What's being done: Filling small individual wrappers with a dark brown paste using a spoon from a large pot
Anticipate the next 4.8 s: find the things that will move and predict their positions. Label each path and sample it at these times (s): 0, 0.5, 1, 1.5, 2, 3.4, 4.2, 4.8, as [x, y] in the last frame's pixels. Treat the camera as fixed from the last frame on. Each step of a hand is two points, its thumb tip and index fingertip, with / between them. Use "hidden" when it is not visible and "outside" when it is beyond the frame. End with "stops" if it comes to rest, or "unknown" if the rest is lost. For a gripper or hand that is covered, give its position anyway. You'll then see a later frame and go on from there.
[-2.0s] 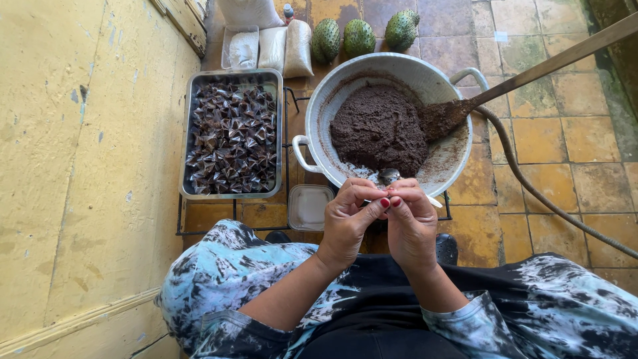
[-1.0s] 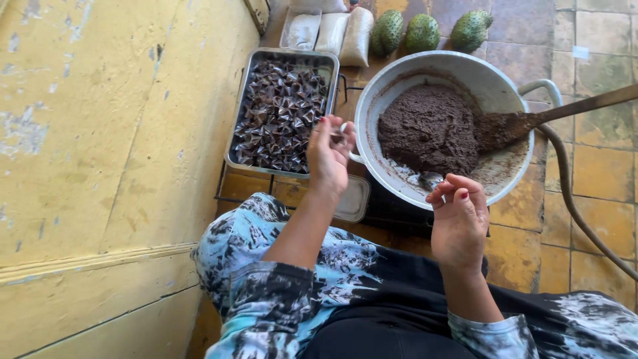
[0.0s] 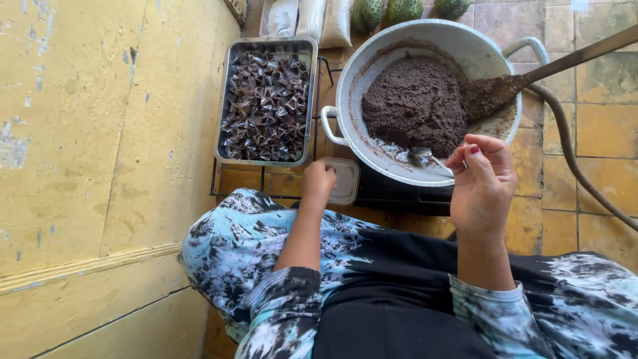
small metal spoon: [435, 161] [435, 161] [435, 161] [435, 161] [435, 161] [441, 165] [433, 150] [417, 157]
left hand: [333, 170]/[334, 171] [331, 180]/[328, 170] [330, 180]/[328, 178] [331, 179]/[329, 180] [328, 179]/[333, 171] [309, 143]/[317, 127] [323, 139]/[329, 124] [325, 138]/[332, 122]
right hand: [474, 147]/[470, 139] [499, 153]/[499, 144] [489, 163]/[490, 154] [486, 163]/[486, 156] [476, 166]/[476, 161] [453, 198]/[467, 177] [433, 158]/[432, 152] [411, 171]/[412, 166]

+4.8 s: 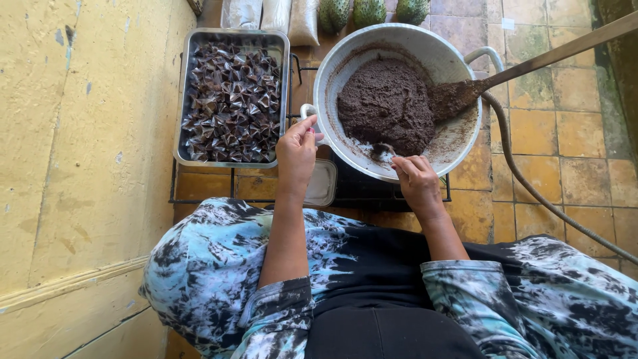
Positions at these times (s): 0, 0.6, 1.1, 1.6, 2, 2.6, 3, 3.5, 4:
clear plastic wrapper: [318, 136] [321, 136] [321, 136] [322, 137] [320, 136] [321, 133] [323, 131] [322, 129] [327, 122]
right hand: [393, 165]/[394, 160] [398, 162]/[397, 158] [404, 159]/[400, 159] [411, 146]/[410, 156] [409, 150]/[413, 155] [410, 153]/[408, 156] [407, 154]/[405, 152] [391, 160]/[390, 153] [397, 160]/[394, 160]

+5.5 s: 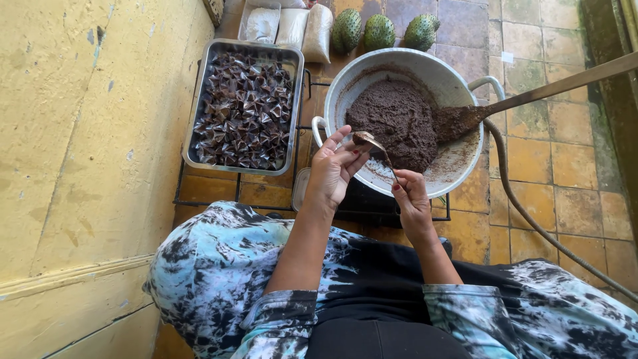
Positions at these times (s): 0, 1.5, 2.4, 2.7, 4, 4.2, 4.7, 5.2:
small metal spoon: [383, 153] [388, 161] [452, 200] stops
clear plastic wrapper: [357, 141] [345, 142] [382, 168] [388, 177] [393, 174] [400, 171] [405, 172] [408, 170]
left hand: [356, 153]/[350, 129] [347, 152]/[334, 126] [369, 170]/[371, 142] [378, 176]/[383, 150] [379, 169]/[386, 147] [385, 177]/[394, 150] [404, 177]/[406, 163] [402, 168]/[404, 159]
right hand: [396, 185]/[396, 172] [397, 184]/[397, 174] [419, 174]/[412, 166] [407, 181]/[408, 169] [412, 182]/[401, 166] [417, 181]/[410, 165] [422, 183]/[425, 169] [421, 179]/[425, 178]

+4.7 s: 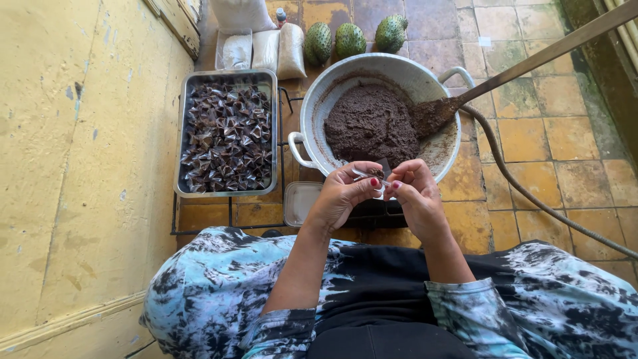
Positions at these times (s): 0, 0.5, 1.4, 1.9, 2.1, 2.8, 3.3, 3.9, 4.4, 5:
clear plastic wrapper: [378, 176] [380, 174] [406, 193] [392, 181] [393, 179] [399, 187] [403, 188] [399, 178] [394, 176] [394, 187]
left hand: [377, 181]/[379, 167] [372, 173]/[374, 164] [403, 193]/[408, 180] [387, 186]/[386, 167] [388, 182]/[390, 169] [393, 187]/[399, 174] [398, 191]/[403, 177] [396, 182]/[396, 169] [382, 174]/[389, 165] [386, 179]/[389, 177]
right hand: [395, 184]/[397, 170] [393, 181]/[397, 179] [414, 174]/[414, 168] [407, 187]/[412, 174] [405, 184]/[409, 176] [414, 186]/[393, 162] [419, 184]/[391, 161] [409, 178]/[412, 170] [401, 177]/[399, 175] [404, 174]/[400, 177]

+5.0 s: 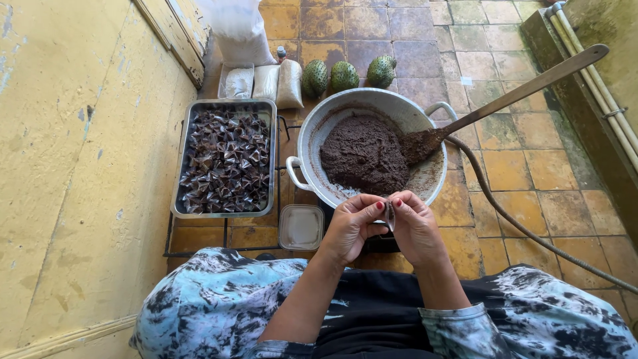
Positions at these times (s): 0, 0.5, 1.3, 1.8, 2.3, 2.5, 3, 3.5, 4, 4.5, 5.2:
clear plastic wrapper: [389, 211] [389, 212] [381, 198] [386, 200] [390, 204] stops
left hand: [381, 203]/[384, 202] [381, 202]/[380, 203] [374, 194]/[374, 190] [378, 197]/[378, 192] [385, 201]/[386, 198] [386, 201]/[388, 198] [389, 203]/[391, 198] [387, 201]/[384, 188] [389, 204]/[391, 195] stops
right hand: [398, 200]/[394, 202] [396, 200]/[392, 203] [387, 207]/[385, 190] [396, 204]/[392, 195] [398, 206]/[396, 194] [400, 206]/[398, 195] [401, 204]/[398, 198] [407, 200]/[397, 198] [404, 204]/[401, 199] stops

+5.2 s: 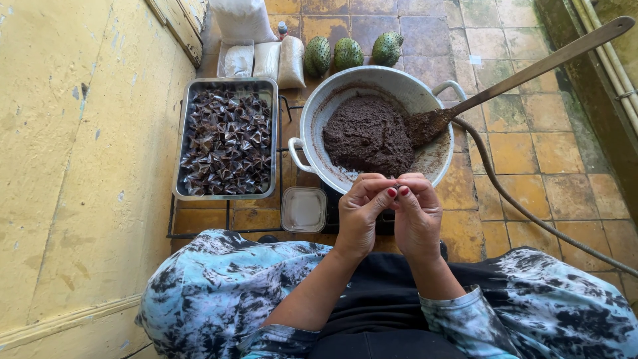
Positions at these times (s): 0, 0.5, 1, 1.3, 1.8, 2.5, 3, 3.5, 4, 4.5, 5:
clear plastic wrapper: [397, 187] [397, 188] [396, 192] [371, 176] hidden hidden hidden hidden hidden hidden hidden
left hand: [393, 188]/[393, 181] [393, 189]/[392, 182] [390, 188]/[389, 182] [362, 170]/[364, 166] [228, 159]/[232, 162] [286, 208]/[282, 196] [291, 207]/[281, 199] [302, 205]/[283, 198] [299, 207]/[297, 202] [301, 213]/[302, 203] [303, 207]/[304, 206]
right hand: [406, 186]/[401, 183] [405, 186]/[401, 184] [404, 186]/[401, 183] [410, 180]/[404, 168] [405, 176]/[397, 170] [409, 170]/[404, 164] [414, 175]/[411, 169] [410, 177]/[408, 170] [403, 179]/[403, 172] [403, 216]/[414, 204] [396, 196]/[396, 187]

